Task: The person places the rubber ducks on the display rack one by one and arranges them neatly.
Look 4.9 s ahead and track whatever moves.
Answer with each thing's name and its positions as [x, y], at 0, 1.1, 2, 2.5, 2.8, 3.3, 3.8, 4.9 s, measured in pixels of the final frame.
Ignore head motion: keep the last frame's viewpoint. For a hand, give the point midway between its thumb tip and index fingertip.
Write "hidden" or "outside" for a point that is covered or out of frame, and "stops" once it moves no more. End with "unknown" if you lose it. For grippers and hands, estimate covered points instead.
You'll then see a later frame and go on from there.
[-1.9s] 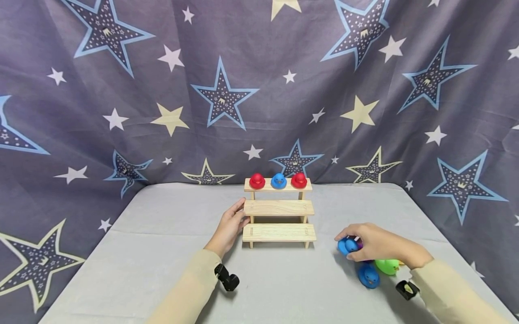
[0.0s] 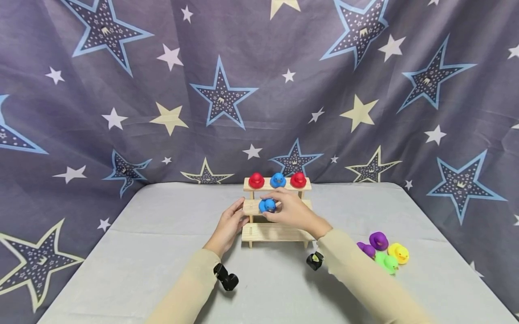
blue rubber duck: [268, 206] [256, 204] stops
right hand: [257, 206] [248, 202] [248, 202] [257, 203] [271, 205] [302, 212] [329, 224] [352, 251]

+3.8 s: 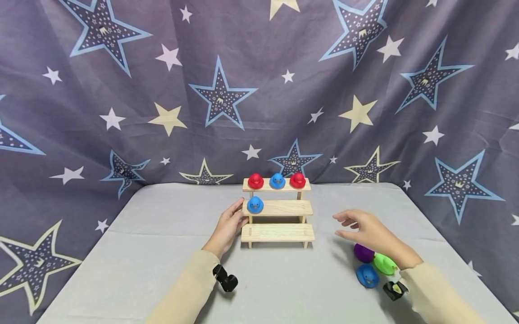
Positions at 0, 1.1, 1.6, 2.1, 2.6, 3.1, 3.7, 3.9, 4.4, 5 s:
purple rubber duck: [364, 253] [364, 251] [364, 251] [363, 251] [362, 244] [355, 235] [322, 219] [309, 213] [287, 205] [281, 204]
right hand: [329, 225] [351, 251] [352, 252] [352, 251] [351, 244] [343, 236] [311, 219] [299, 214] [278, 205] [272, 203]

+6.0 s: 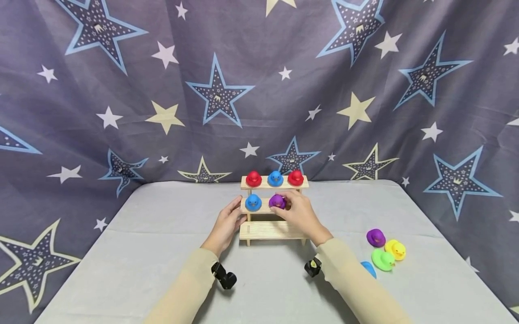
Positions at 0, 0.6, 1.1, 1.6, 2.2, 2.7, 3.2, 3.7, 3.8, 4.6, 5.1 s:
purple rubber duck: [375, 238] [375, 238] [375, 238] [375, 238] [375, 238] [375, 238] [375, 236] [375, 237] [375, 235] [375, 235] [369, 226]
right hand: [268, 201] [268, 201] [276, 205] [292, 209] [321, 210] [348, 218] [360, 233] [362, 236] [362, 236] [362, 235] [356, 226]

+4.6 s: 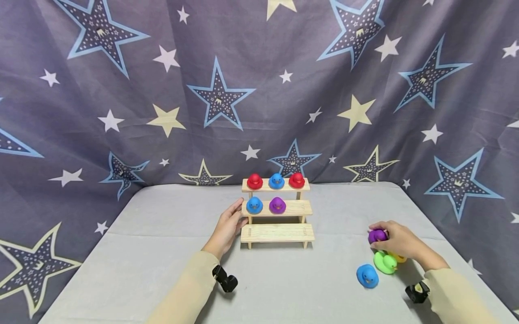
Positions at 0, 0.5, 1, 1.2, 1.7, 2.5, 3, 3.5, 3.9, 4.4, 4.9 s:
purple rubber duck: [377, 237] [372, 228] [358, 221] [349, 218] [321, 211] [302, 205] stops
right hand: [364, 237] [357, 228] [344, 221] [336, 218] [310, 211] [293, 205] [291, 206] [291, 206] [293, 205] [300, 205] [315, 211]

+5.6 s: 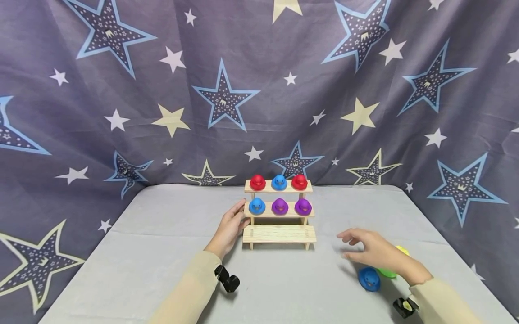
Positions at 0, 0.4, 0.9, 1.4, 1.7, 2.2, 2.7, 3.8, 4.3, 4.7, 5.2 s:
blue rubber duck: [370, 279] [370, 279] [369, 277] [369, 277] [369, 277] [368, 274] [367, 265] [309, 247] [277, 239] [261, 234] [257, 232]
right hand: [334, 245] [345, 268] [353, 280] [354, 281] [353, 280] [352, 277] [351, 267] [298, 250] [267, 241] [252, 235] [247, 232]

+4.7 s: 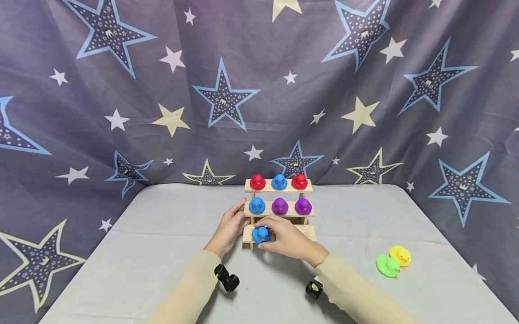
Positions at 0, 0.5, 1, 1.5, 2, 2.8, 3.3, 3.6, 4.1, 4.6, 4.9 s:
right hand: [252, 235] [247, 231] [247, 231] [247, 231] [248, 231] [263, 231] [294, 232] [317, 233] [350, 242] [371, 255] [374, 262]

